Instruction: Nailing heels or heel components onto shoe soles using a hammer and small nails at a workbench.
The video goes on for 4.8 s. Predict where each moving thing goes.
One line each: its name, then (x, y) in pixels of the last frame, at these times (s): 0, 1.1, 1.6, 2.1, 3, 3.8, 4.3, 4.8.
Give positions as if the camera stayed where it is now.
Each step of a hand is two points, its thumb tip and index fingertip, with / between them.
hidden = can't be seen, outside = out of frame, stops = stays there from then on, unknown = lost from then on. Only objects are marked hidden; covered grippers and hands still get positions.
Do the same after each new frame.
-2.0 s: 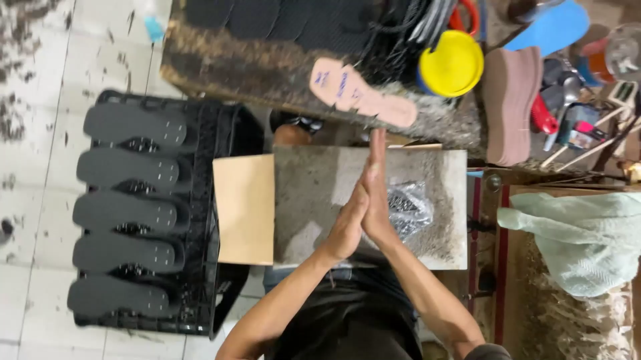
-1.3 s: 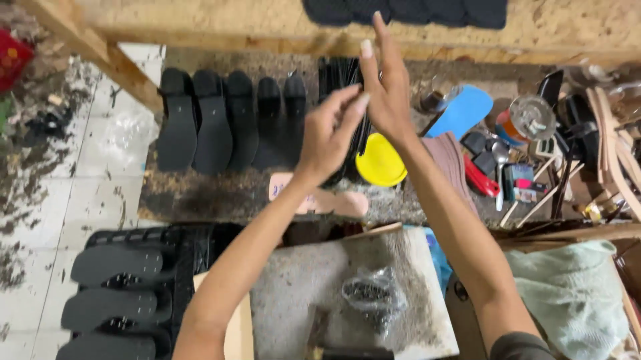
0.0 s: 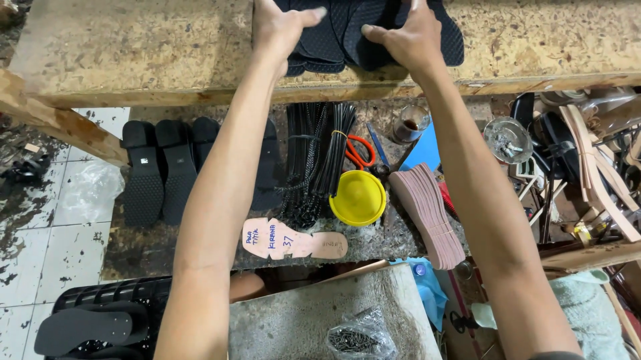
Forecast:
bunch of black heeled soles: (351, 35) (346, 62) (199, 231) (193, 228) (211, 306) stops
single black heeled sole: hidden hidden (275, 232) (240, 223) outside outside outside outside
left hand: (324, 9)/outside (335, 54)/(305, 22) (243, 275)/(198, 241) (219, 247)/(189, 242) (229, 331)/(236, 332) outside outside outside
right hand: (365, 28)/outside (368, 53)/(401, 20) (277, 262)/(301, 222) (246, 239)/(253, 212) outside/(290, 354) outside outside/(302, 332) outside/(332, 356)

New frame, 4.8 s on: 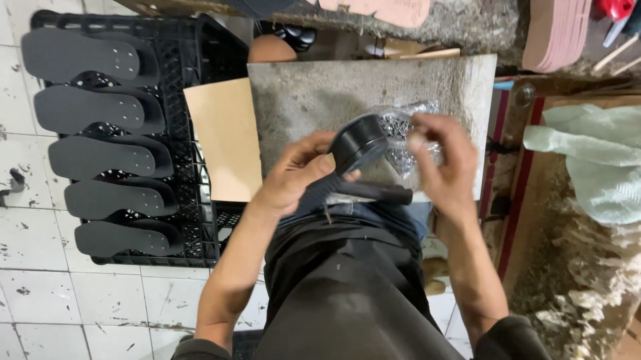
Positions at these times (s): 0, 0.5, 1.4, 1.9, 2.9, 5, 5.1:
single black heeled sole: (340, 160) (289, 117) (293, 116) (285, 113) (282, 114) (275, 122) (277, 122)
hammer with black handle: (359, 191) (359, 191) (347, 183) (342, 179) (387, 133) (379, 142) (401, 145)
small metal nail: hidden hidden (366, 140) (363, 112) (351, 106) hidden (348, 109)
left hand: (334, 162)/(352, 143) (353, 137)/(350, 113) (368, 150)/(365, 136) (357, 109)/(351, 111) (355, 111)/(352, 113) (340, 139)/(334, 105) (339, 143)/(334, 103)
right hand: (412, 136)/(413, 115) (400, 143)/(403, 139) (371, 145)/(371, 151) (340, 194)/(353, 172) (378, 152)/(388, 137) (386, 172)/(384, 155) (399, 181)/(390, 171)

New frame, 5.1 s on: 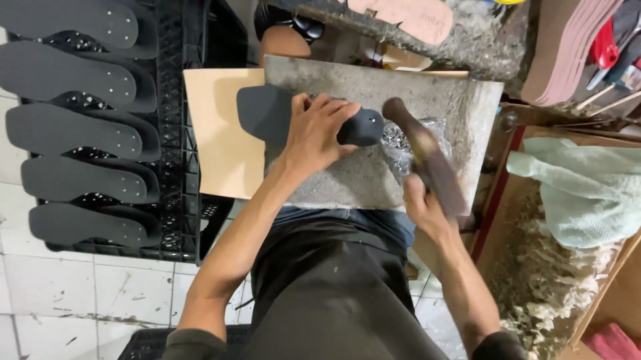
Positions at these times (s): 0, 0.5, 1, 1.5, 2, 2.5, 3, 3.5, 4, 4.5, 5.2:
single black heeled sole: (298, 118) (300, 119) (304, 116) (306, 114) (315, 115) (315, 115) (308, 112) (305, 114) stops
hammer with black handle: (426, 160) (394, 160) (362, 203) (357, 203) (357, 203) (357, 203) (371, 193) (424, 167) (420, 167) (417, 175) (453, 213)
small metal nail: hidden hidden hidden hidden (396, 160) (383, 160) (378, 132) (372, 132) (371, 131) (369, 135) (370, 128)
left hand: (357, 148)/(359, 108) (356, 151)/(360, 111) (353, 142)/(368, 105) (355, 140)/(373, 119) (382, 154)/(387, 144) (377, 160)/(378, 158) (373, 129)/(374, 131) (375, 132)/(372, 135) (371, 133)/(369, 140) (369, 134)/(365, 143) (351, 147)/(357, 104)
right hand: (410, 193)/(401, 182) (396, 176)/(393, 163) (365, 217)/(385, 208) (409, 146)/(411, 139) (400, 163)/(402, 155) (385, 165)/(388, 162) (361, 211)/(372, 191) (409, 187)/(402, 202) (401, 188)/(403, 174) (394, 195)/(395, 183) (439, 211)/(429, 205)

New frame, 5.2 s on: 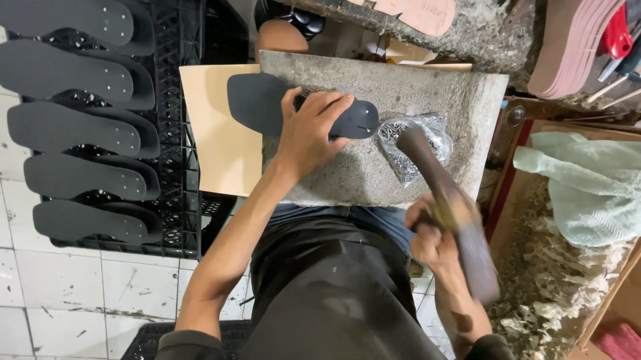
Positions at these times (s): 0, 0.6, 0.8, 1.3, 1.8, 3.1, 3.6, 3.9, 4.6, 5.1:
single black heeled sole: (295, 110) (288, 117) (287, 114) (290, 115) (329, 113) (302, 106) (302, 106) (291, 107) (286, 107) (282, 108)
hammer with black handle: (451, 210) (394, 161) (427, 215) (389, 159) (353, 196) (353, 196) (344, 189) (347, 194) (409, 158) (381, 140)
small metal nail: (367, 111) (367, 111) (367, 111) (364, 105) (360, 94) (366, 103) stops
small metal nail: hidden hidden hidden hidden hidden hidden (342, 113) (352, 109) (354, 106) hidden
left hand: (347, 143)/(352, 99) (344, 139)/(347, 101) (344, 142)/(347, 103) (344, 144)/(349, 103) (348, 138)/(360, 123) (370, 145)/(372, 137) (337, 119)/(341, 109) (340, 106)/(342, 107) (348, 105)/(345, 106) (340, 104)/(340, 110)
right hand: (438, 208)/(427, 201) (380, 185)/(382, 171) (382, 204)/(377, 170) (377, 183)/(385, 164) (396, 163)/(405, 146) (405, 153)/(401, 151) (351, 202)/(354, 178) (354, 211)/(357, 192) (388, 179)/(390, 155) (365, 159)/(373, 135)

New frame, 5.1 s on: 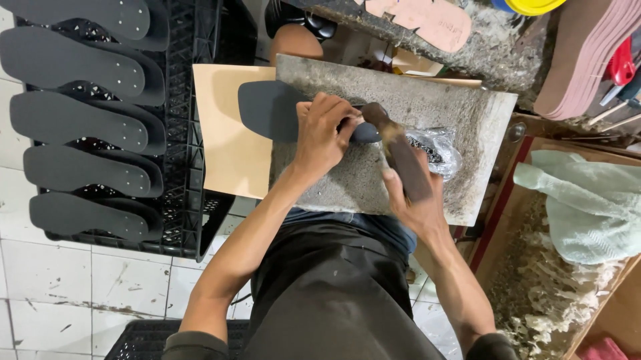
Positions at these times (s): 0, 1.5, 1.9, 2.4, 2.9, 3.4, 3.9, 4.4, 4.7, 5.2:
single black heeled sole: (298, 113) (297, 115) (298, 118) (306, 118) (305, 114) (348, 128) (326, 117) (324, 116) (324, 116) (317, 117)
hammer with black handle: (399, 153) (409, 149) (414, 174) (401, 165) (381, 195) (365, 203) (365, 203) (365, 203) (356, 195) (382, 205)
small metal nail: hidden hidden hidden hidden hidden hidden (434, 155) (384, 179) (373, 136) (374, 133)
left hand: (358, 113)/(357, 119) (333, 147)/(337, 111) (332, 143)/(337, 110) (332, 142)/(338, 107) (334, 139)/(335, 101) (344, 152)/(345, 117) (354, 143)/(366, 124) (383, 189)/(379, 170) (365, 136)/(365, 129) (371, 130)/(372, 132)
right hand: (380, 170)/(387, 146) (395, 176)/(398, 157) (395, 184)/(398, 162) (390, 184)/(394, 181) (380, 201)/(391, 195) (424, 159)/(429, 149) (438, 158)/(439, 160) (391, 178)/(383, 177) (355, 212)/(367, 193) (377, 225)/(384, 204)

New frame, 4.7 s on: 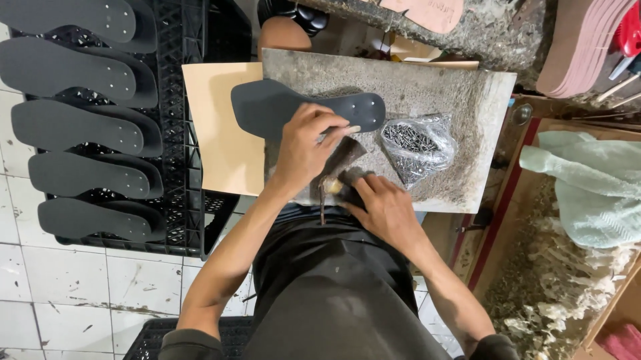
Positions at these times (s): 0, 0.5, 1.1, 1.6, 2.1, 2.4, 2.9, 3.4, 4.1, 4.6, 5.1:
single black heeled sole: (301, 110) (299, 112) (289, 114) (291, 116) (296, 112) (296, 118) (297, 118) (299, 114) (325, 129) (229, 131) (46, 41)
hammer with black handle: (346, 189) (372, 198) (388, 159) (405, 165) (395, 159) (386, 153) (423, 180) (378, 148) (351, 185) stops
left hand: (350, 128)/(349, 122) (357, 122)/(357, 124) (360, 133)/(351, 132) (352, 140)/(350, 122) (333, 138)/(333, 101) (335, 138)/(334, 98) (329, 141)/(332, 103) (332, 138)/(330, 98) (331, 150)/(325, 112) (243, 120)/(232, 101) (45, 32)/(42, 40)
right hand: (347, 207)/(357, 186) (370, 219)/(375, 197) (396, 197)/(408, 181) (391, 190)/(397, 170) (371, 185)/(381, 169) (379, 177)/(385, 162) (415, 156)/(427, 156) (368, 177)/(380, 166) (324, 214)/(339, 163) (271, 143)/(265, 116) (121, 71)/(124, 39)

